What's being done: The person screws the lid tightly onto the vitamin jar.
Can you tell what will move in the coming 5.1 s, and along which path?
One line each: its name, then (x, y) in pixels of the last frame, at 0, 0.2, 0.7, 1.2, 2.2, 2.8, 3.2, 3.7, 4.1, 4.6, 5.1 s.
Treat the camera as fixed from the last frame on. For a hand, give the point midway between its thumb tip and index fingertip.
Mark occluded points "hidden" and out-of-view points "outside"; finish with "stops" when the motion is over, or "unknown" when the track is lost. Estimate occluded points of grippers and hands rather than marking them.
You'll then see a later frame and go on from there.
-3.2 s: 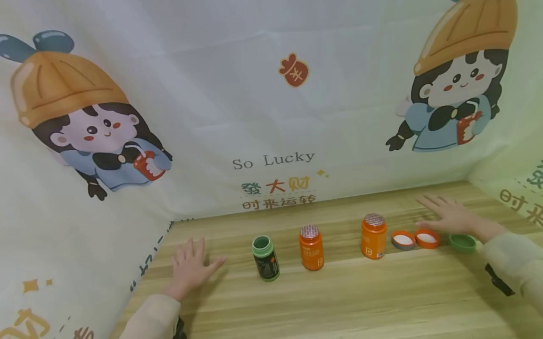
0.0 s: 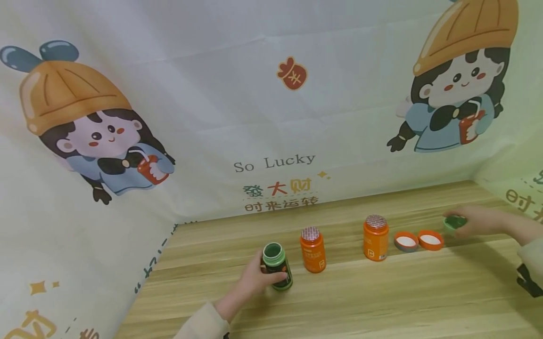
green jar with dark label: (277, 267) (286, 271) (303, 277) (308, 278) stops
green lid: (456, 222) (446, 222) (428, 228) (397, 229) (325, 242) (321, 245) (312, 247) (306, 250) (305, 257) stops
left hand: (273, 256) (280, 259) (298, 264) (302, 266) stops
right hand: (429, 222) (417, 221) (400, 224) (375, 227) (311, 236) (306, 238) (300, 245) (292, 248) (294, 253) (293, 256) (289, 256)

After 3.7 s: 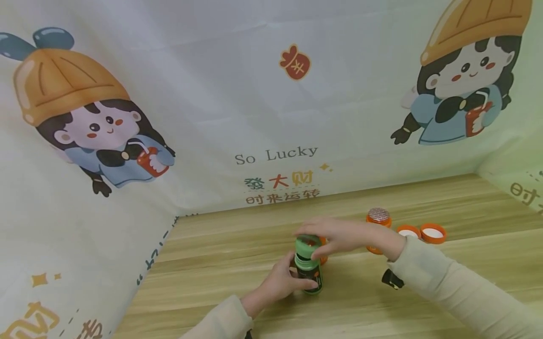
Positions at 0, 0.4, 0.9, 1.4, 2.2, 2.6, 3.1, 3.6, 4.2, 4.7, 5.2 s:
green lid: (308, 245) (307, 251) stops

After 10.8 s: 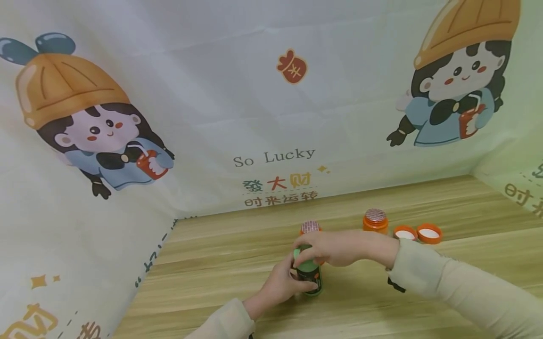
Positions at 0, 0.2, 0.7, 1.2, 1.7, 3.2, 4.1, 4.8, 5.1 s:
green jar with dark label: (309, 275) (309, 275) (309, 276) (300, 269) (270, 253) (263, 252) stops
green lid: (305, 255) (305, 256) (305, 257) (295, 250) (265, 235) (258, 234) stops
orange vitamin jar: (311, 230) (311, 230) (311, 230) (311, 230) (311, 230) (311, 230) (310, 242) stops
left hand: (305, 261) (305, 261) (304, 261) (294, 259) (266, 243) (290, 217) (302, 238) (304, 241) (305, 242)
right hand: (299, 255) (300, 254) (297, 253) (332, 221) (391, 218) (390, 231) (386, 234) stops

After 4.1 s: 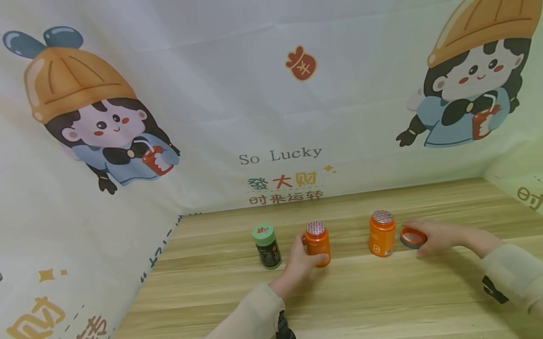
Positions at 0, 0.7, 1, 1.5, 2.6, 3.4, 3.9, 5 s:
orange vitamin jar: (318, 245) (318, 244) (317, 244) (324, 254) (324, 272) stops
gray lid with orange rim: (413, 238) (413, 238) (413, 238) (413, 238) (408, 211) (350, 247) (346, 248) (324, 254)
left hand: (307, 238) (309, 240) (310, 241) (315, 249) (317, 266) stops
right hand: (393, 236) (394, 235) (392, 235) (392, 236) (389, 210) (334, 243) (329, 241) (311, 252)

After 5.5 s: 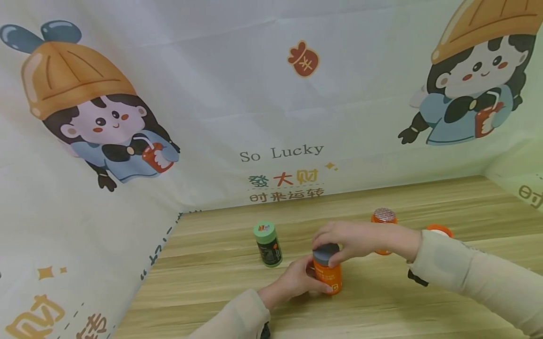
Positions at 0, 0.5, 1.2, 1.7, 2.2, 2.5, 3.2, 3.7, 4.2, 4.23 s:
right hand: (312, 251) (306, 248) (303, 242) (319, 243) (315, 245) stops

